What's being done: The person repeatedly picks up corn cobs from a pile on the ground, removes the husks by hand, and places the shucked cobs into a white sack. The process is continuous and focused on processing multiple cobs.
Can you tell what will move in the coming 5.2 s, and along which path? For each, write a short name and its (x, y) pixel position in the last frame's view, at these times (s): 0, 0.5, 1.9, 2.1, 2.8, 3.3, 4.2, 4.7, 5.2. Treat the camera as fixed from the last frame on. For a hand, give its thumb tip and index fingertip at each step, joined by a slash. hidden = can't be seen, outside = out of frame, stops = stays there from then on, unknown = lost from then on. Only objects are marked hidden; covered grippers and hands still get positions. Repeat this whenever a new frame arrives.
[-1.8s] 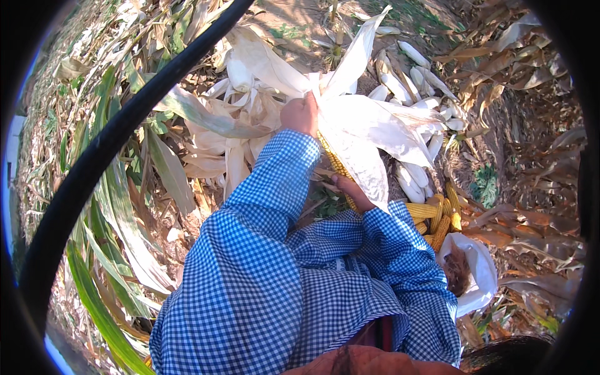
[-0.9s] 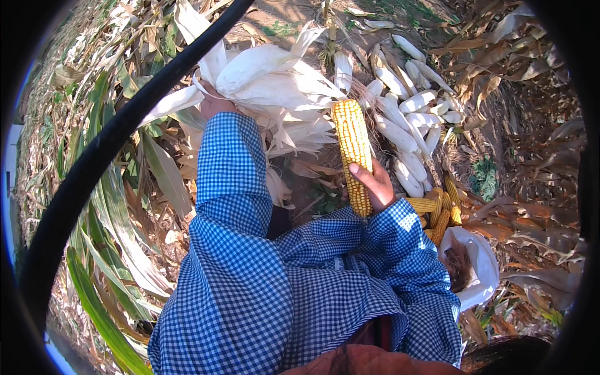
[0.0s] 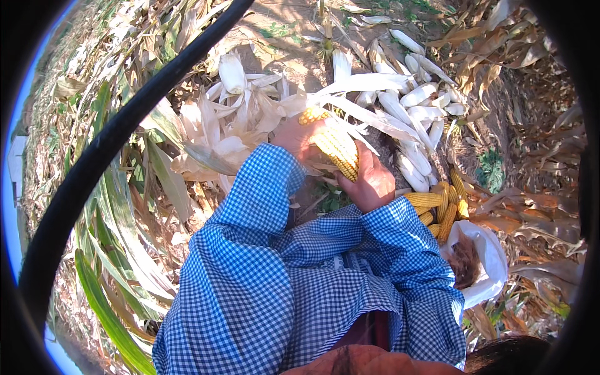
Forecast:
yellow corn cob: (332, 143) (314, 166) (439, 175) (449, 202) (443, 195) stops
left hand: (325, 115)/(332, 112) (303, 108)/(303, 117) (238, 89)/(240, 92) (256, 86)/(243, 85) (273, 93)/(272, 91) (290, 93)/(289, 93) (285, 98)/(288, 98) (307, 102)/(309, 102) (305, 105)/(303, 105)
right hand: (341, 175)/(360, 139) (331, 193)/(341, 160) (429, 187)/(442, 189) (439, 205)/(450, 208) (370, 175)/(370, 168) (387, 166)/(390, 164) (350, 134)/(353, 126) (419, 132)/(419, 132) (352, 141)/(355, 126)

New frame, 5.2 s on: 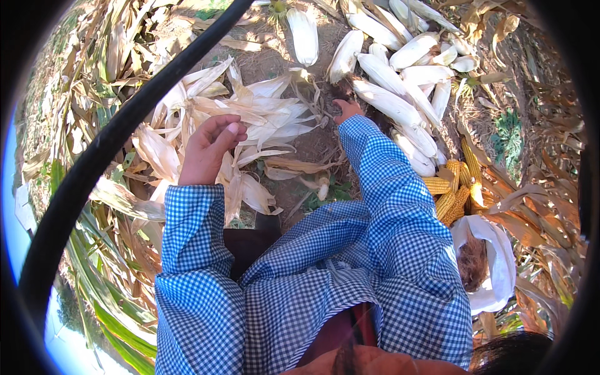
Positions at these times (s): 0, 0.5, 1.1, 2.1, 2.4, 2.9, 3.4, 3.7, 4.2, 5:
ear of corn: (413, 156) (413, 156) (413, 156) (413, 156) (413, 156) (413, 156) (413, 156) (408, 153) (409, 175) (334, 228)
clump of brown corn silk: (343, 90) (373, 129) (482, 260) (462, 270) (473, 257) (477, 256) hidden hidden hidden hidden
white plastic sack: (486, 264) (486, 264) (486, 264) (474, 277) (475, 268) (476, 265) (485, 267) stops
left hand: (234, 126)/(238, 120) (230, 131)/(236, 124) (241, 149)/(245, 138) (261, 159)/(261, 145) (261, 164)/(260, 150) (265, 160)/(260, 148) (252, 166)/(248, 154) (240, 168)/(237, 160) (249, 174)/(245, 161) (351, 210)/(342, 153)
right hand: (332, 122)/(334, 100) (370, 131)/(371, 126) (478, 263)/(488, 257) (460, 277)/(472, 272) (477, 268)/(485, 259) (476, 265)/(486, 258) (421, 169)/(427, 160) (420, 164)/(426, 157) (415, 195)/(425, 176) (389, 185)/(379, 138)

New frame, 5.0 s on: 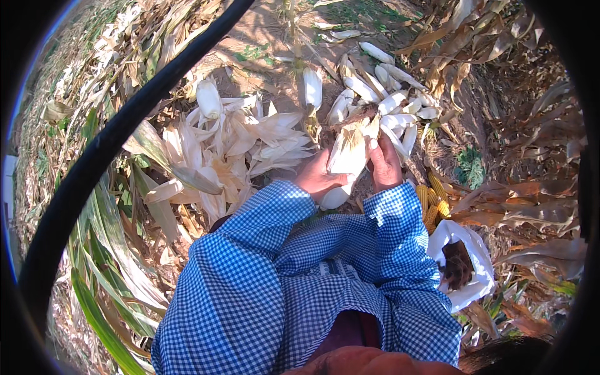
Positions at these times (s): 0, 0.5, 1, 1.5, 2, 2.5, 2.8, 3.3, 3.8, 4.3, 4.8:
ear of corn: (346, 161) (352, 148) (313, 139) (250, 126) (251, 118) (330, 164) (330, 169) (325, 176) (342, 150) (286, 124) (266, 115)
bunch of pale corn husks: hidden hidden hidden hidden hidden hidden hidden hidden hidden (364, 141) (349, 131)
left hand: (350, 176)/(342, 148) (355, 181)/(343, 156) (335, 149)/(331, 141) (214, 104)/(233, 103) (232, 99)/(241, 104) (324, 134)/(333, 129) (322, 131)/(332, 135) (329, 150)/(334, 150) (332, 139)/(327, 130) (269, 109)/(277, 103) (260, 111)/(257, 96)
right hand: (373, 140)/(366, 127) (372, 126)/(362, 124) (364, 128)/(357, 130) (379, 144)/(369, 142) (427, 135)/(424, 124) (352, 139)/(345, 128) (357, 138)/(350, 128) (359, 138)/(348, 131) (381, 129)/(375, 120) (414, 134)/(412, 124) (397, 144)/(405, 136)

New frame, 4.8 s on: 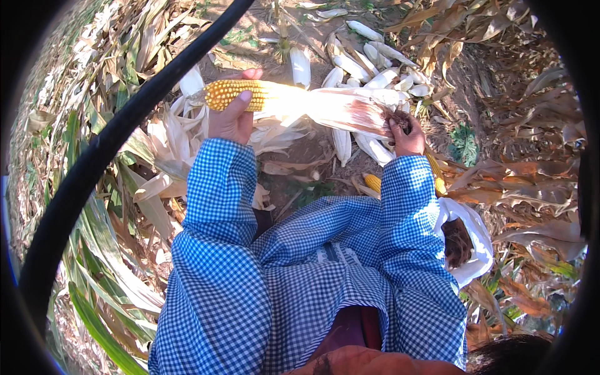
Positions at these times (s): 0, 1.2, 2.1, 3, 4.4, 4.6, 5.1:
ear of corn: (255, 97) (263, 101) (340, 138) (300, 144) (293, 158) (315, 135) (386, 120)
bunch of pale corn husks: (342, 110) (342, 132) (304, 87) (299, 62) (246, 81) (185, 70) (214, 107)
left hand: (248, 93)/(245, 77) (263, 101)/(257, 79) (334, 143)/(330, 126) (269, 85)/(277, 83) (236, 83)/(253, 85) (174, 95)/(182, 96) (196, 100)/(188, 99)
right hand: (393, 122)/(401, 114) (416, 155)/(416, 142) (339, 143)/(341, 116) (303, 175)/(319, 129) (312, 183)/(310, 145) (320, 166)/(326, 133) (382, 113)/(373, 118)

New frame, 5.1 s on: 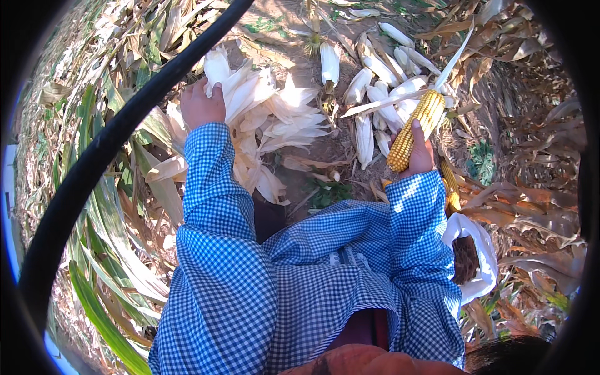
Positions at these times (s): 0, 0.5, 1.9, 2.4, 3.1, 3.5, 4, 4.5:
ear of corn: (415, 130) (312, 148) (429, 192) hidden hidden hidden hidden hidden
ear of corn with brown silk: (365, 139) (365, 139) (365, 139) (365, 139) (362, 117) (344, 92) (403, 175) (422, 148)
bunch of pale corn husks: (239, 94) (231, 102) stops
left hand: (222, 85)/(214, 84) (270, 80)/(281, 91) (230, 80)/(222, 79) (248, 80)/(246, 78) (261, 88)/(264, 88) (319, 109)/(313, 103) (354, 147)/(350, 124) (365, 161)/(359, 130)
right hand: (413, 123)/(402, 126) (319, 183)/(337, 148) (428, 204)/(438, 197) (414, 182)/(421, 174) (358, 145)/(373, 150) (368, 123)/(359, 123) (375, 128)/(376, 109) (381, 114)/(375, 109)

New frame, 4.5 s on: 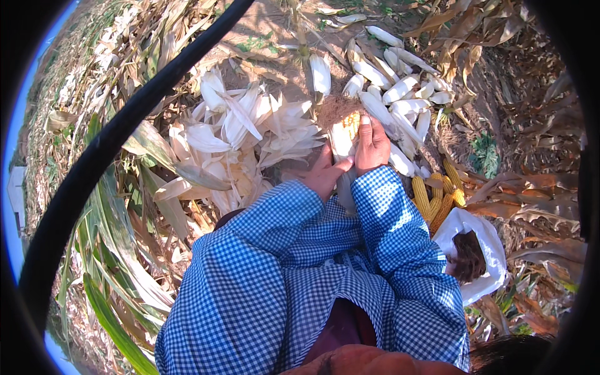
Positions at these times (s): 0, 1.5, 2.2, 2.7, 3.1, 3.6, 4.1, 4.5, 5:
ear of corn with brown silk: (344, 150) (234, 114) (331, 146) (339, 156) (336, 162) (325, 167) (326, 155) (339, 125) (330, 139)
left hand: (353, 167)/(346, 137) (217, 99)/(231, 103) (321, 123)/(336, 121) (325, 126)/(344, 128) (329, 131)/(339, 131) (327, 119)/(344, 119) (324, 125)/(333, 122) (342, 144)/(339, 118) (344, 149)/(341, 119)
right hand: (365, 120)/(360, 115) (388, 117)/(382, 113) (357, 121)/(356, 109) (368, 124)/(357, 118) (363, 124)/(354, 124) (351, 135)/(344, 122) (350, 129)/(348, 123) (369, 119)/(369, 110) (357, 127)/(358, 119)

